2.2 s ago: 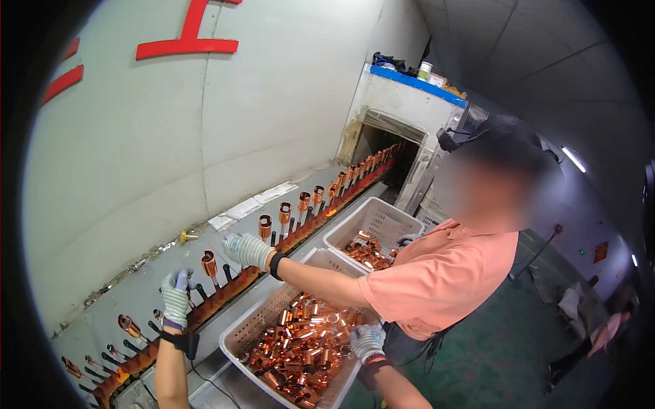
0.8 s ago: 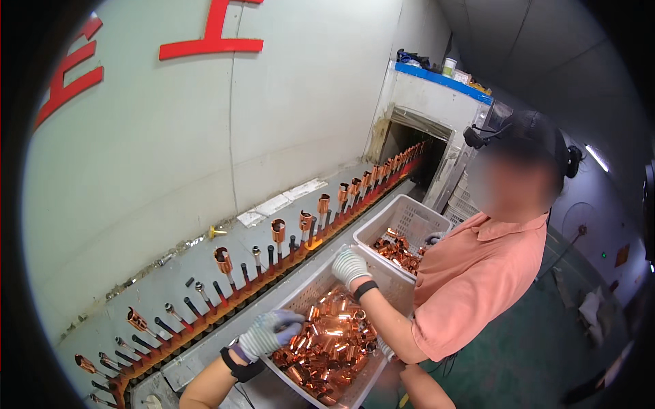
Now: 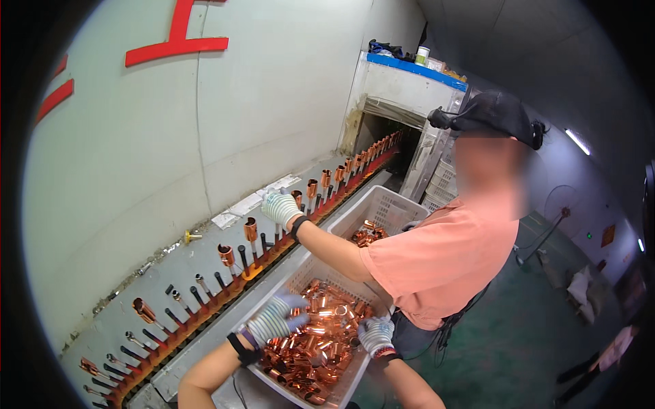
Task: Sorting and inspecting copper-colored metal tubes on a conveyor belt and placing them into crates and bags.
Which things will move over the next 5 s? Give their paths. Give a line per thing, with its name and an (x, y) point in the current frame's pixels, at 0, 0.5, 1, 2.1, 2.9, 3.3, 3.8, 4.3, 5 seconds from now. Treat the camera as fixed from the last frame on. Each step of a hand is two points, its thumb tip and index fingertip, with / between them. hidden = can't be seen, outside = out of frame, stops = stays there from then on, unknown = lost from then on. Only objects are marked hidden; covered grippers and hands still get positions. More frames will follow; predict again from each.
copper tube: hidden hidden hidden hidden (368, 150) (354, 159) hidden hidden hidden
copper tube: hidden hidden hidden hidden hidden hidden hidden (382, 137) (357, 157)
left hand: (298, 314)/(302, 303) (253, 231)/(255, 236) (321, 281)/(322, 278) (343, 231)/(341, 229) (387, 206)/(383, 206) (349, 159)/(338, 154) (417, 196)/(415, 196) (440, 223)/(438, 223) (446, 224)/(448, 226)
right hand: (359, 327)/(362, 325) (372, 313)/(373, 312) (381, 298)/(383, 297) (406, 255)/(407, 256) (415, 235)/(415, 237) (415, 229)/(415, 229) (420, 219)/(419, 218) (401, 157)/(397, 147) (355, 164)/(349, 157)

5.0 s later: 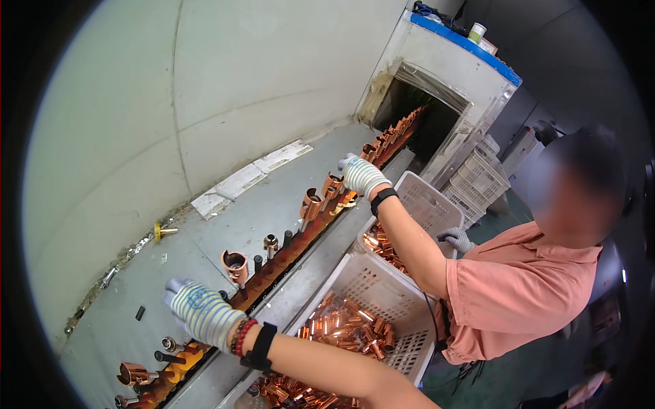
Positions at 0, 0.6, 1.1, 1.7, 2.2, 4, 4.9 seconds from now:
copper tube: (310, 204) (254, 246) hidden hidden hidden hidden hidden
copper tube: hidden hidden (313, 203) (252, 254) hidden hidden hidden
right hand: (177, 324)/(168, 300) (260, 259)/(262, 226) (230, 355)/(215, 339) (232, 268)/(226, 223) (248, 396)/(231, 384) (221, 406)/(217, 400) (244, 326)/(229, 316)

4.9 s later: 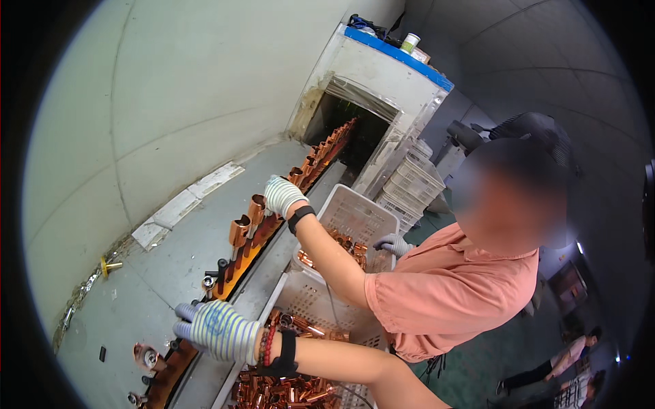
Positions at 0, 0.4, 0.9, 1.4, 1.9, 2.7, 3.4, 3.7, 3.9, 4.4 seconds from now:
copper tube: hidden (207, 262) (163, 307) hidden hidden hidden hidden hidden hidden hidden
copper tube: hidden hidden hidden (216, 252) (196, 318) hidden hidden hidden hidden hidden
copper tube: hidden hidden hidden hidden (266, 207) (214, 270) hidden hidden hidden hidden
copper tube: hidden hidden hidden hidden hidden hidden (256, 216) (239, 220) (227, 248) (244, 340)
right hand: (196, 336)/(182, 328) (261, 394)/(236, 375) (159, 324)/(155, 311) (229, 339)/(203, 305) (207, 341)/(192, 319) (211, 273)/(207, 267) (259, 232)/(260, 194) (238, 226)/(238, 212) (228, 256)/(225, 240) (252, 356)/(235, 330)

